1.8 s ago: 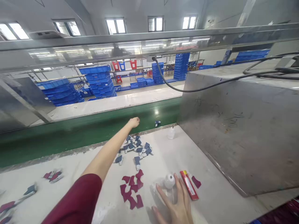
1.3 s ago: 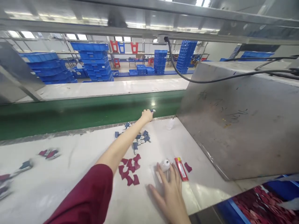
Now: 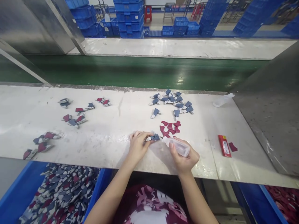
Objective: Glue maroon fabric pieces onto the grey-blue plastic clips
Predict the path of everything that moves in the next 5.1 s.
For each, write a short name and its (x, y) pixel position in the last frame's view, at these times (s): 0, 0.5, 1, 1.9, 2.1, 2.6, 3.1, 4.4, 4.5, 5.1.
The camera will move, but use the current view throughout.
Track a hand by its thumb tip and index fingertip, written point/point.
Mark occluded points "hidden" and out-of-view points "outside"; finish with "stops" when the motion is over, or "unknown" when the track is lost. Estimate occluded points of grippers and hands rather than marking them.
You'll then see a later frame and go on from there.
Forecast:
translucent glue bottle: (179, 147) (175, 145) (176, 145) (179, 147) (177, 147) (174, 144) (172, 143) (200, 136) stops
grey-blue plastic clip: (153, 138) (153, 137) (153, 138) (153, 138) (153, 138) (153, 138) (153, 138) (145, 134) (144, 135) (149, 140)
left hand: (152, 140)/(153, 137) (152, 139)/(153, 137) (152, 139)/(154, 137) (152, 139)/(154, 137) (153, 139)/(154, 137) (152, 139)/(154, 137) (152, 140)/(154, 138) (144, 136)/(143, 131) (145, 138)/(143, 131) (147, 144)/(146, 135)
right hand: (170, 143)/(173, 140) (167, 142)/(170, 139) (168, 141)/(170, 138) (172, 143)/(172, 142) (169, 143)/(170, 142) (167, 143)/(168, 140) (165, 142)/(167, 138) (173, 137)/(183, 131) (158, 137)/(168, 130) (168, 134)/(163, 133)

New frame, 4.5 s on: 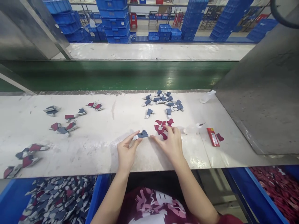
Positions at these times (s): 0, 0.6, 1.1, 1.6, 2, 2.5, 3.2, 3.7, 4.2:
grey-blue plastic clip: (141, 135) (146, 139) (152, 140) (153, 141) (154, 142) (160, 145) (161, 144) (156, 144) (157, 151)
maroon fabric piece: (160, 132) (158, 128) (154, 144) (153, 145) (157, 146) (163, 148) (159, 145) (157, 143) (156, 149)
left hand: (142, 137)/(139, 131) (145, 142)/(142, 135) (150, 146)/(148, 137) (154, 148)/(150, 139) (154, 148)/(150, 139) (158, 153)/(158, 143) (160, 151)/(159, 142) (155, 148)/(155, 141) (157, 152)/(160, 149)
right hand: (154, 135)/(163, 127) (163, 131)/(159, 131) (157, 141)/(158, 141) (157, 144)/(158, 145) (160, 146)/(159, 147) (165, 146)/(158, 139) (163, 145)/(158, 142) (157, 152)/(158, 135) (158, 154)/(158, 150)

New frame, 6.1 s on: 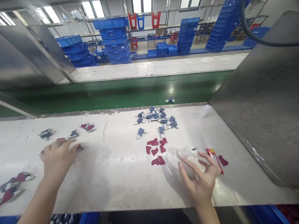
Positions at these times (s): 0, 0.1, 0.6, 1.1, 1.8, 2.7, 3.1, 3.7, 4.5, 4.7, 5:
translucent glue bottle: (186, 153) (186, 153) (188, 160) (211, 186) (163, 178) (170, 180) (161, 179) (162, 176) (183, 159) (181, 159) (181, 159)
grey-blue plastic clip: (170, 100) (170, 100) (165, 99) (146, 163) (139, 172) (139, 171) (138, 172) (138, 171) (139, 171) (138, 171) (134, 171)
left hand: (79, 141)/(78, 140) (95, 126)/(94, 125) (167, 99)/(165, 96) (142, 157)/(148, 156) (138, 172)/(143, 168) (144, 171)/(144, 167) (142, 171)/(144, 167) (143, 171)/(144, 167) (144, 171)/(143, 166) (143, 171)/(143, 166) (141, 170)/(140, 165)
right hand: (180, 163)/(181, 160) (178, 161)/(177, 156) (183, 162)/(182, 153) (197, 180)/(201, 169) (156, 175)/(156, 167) (162, 176)/(162, 171) (154, 177)/(154, 171) (155, 174)/(155, 168) (176, 161)/(193, 159) (176, 163)/(197, 160) (155, 169)/(153, 163)

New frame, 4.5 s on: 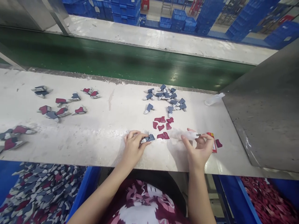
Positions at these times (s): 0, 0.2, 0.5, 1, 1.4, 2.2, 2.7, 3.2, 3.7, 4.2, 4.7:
grey-blue plastic clip: (148, 139) (148, 139) (146, 138) (146, 138) (147, 140) (148, 140) (146, 141) (151, 140) (153, 143) (154, 145) (159, 144)
maroon fabric piece: (160, 136) (160, 136) (160, 137) (160, 136) (150, 139) (149, 141) (151, 142) (152, 142) (154, 146) (157, 146) (160, 145)
left hand: (148, 141)/(148, 137) (148, 141)/(148, 137) (146, 140)/(146, 136) (146, 140)/(147, 136) (147, 141)/(149, 138) (147, 143)/(151, 138) (146, 142)/(151, 138) (147, 142)/(152, 138) (152, 147)/(155, 140) (154, 150)/(157, 143) (156, 147)/(156, 141)
right hand: (182, 136)/(198, 136) (182, 138)/(203, 137) (160, 140)/(160, 135) (162, 134)/(158, 136) (154, 140)/(151, 140) (153, 139)/(148, 141) (153, 142)/(149, 143) (152, 144)/(150, 133) (157, 146)/(153, 136) (157, 148)/(153, 139) (155, 147)/(158, 136)

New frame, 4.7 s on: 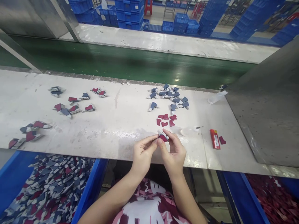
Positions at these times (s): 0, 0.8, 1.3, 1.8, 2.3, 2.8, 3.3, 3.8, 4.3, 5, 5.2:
translucent glue bottle: (188, 131) (188, 131) (188, 131) (188, 131) (188, 131) (197, 135) (209, 151) (178, 141) (174, 139) (178, 142) (175, 142)
grey-blue plastic clip: (162, 137) (159, 134) (157, 134) (138, 133) (114, 125) (93, 118) stops
grey-blue plastic clip: (223, 88) (223, 88) (223, 88) (223, 88) (223, 88) (201, 78) (191, 96) (153, 134) stops
maroon fabric piece: (163, 138) (160, 133) (157, 133) (138, 132) (113, 124) (93, 117) stops
left hand: (159, 139)/(159, 135) (161, 137)/(159, 132) (158, 138)/(157, 132) (134, 132)/(135, 129) (106, 96)/(110, 96) (195, 81)/(193, 78) (171, 97)/(172, 102) (153, 137)/(153, 134) stops
right hand: (159, 140)/(162, 129) (163, 134)/(159, 129) (160, 134)/(156, 129) (152, 135)/(148, 132) (185, 139)/(185, 133) (188, 139)/(191, 130) (200, 147)/(202, 139) (173, 139)/(174, 135) (167, 136)/(168, 133) (174, 137)/(173, 137) (170, 138)/(169, 138)

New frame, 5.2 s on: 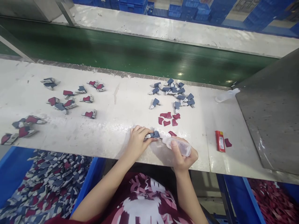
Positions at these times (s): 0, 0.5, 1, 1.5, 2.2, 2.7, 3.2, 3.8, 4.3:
translucent glue bottle: (178, 146) (173, 143) (178, 143) (202, 134) stops
grey-blue plastic clip: (154, 135) (152, 135) (153, 135) (153, 133) (153, 134) (160, 139) (166, 138) (167, 139) (170, 141)
maroon fabric piece: (172, 133) (172, 133) (172, 133) (172, 133) (173, 151) (167, 144) (163, 141) (164, 141) (167, 143)
left hand: (156, 137)/(154, 135) (156, 138)/(154, 135) (156, 138)/(154, 135) (154, 137)/(154, 132) (153, 136)/(153, 131) (159, 141)/(159, 132) (162, 143)/(163, 133) (164, 146)/(164, 134) (168, 145)/(167, 137)
right hand: (173, 141)/(172, 139) (167, 140)/(167, 136) (175, 140)/(174, 137) (193, 136)/(219, 136) (174, 168)/(173, 153) (173, 147)/(170, 143) (170, 142)/(170, 142) (171, 143)/(171, 142) (174, 146)/(173, 143)

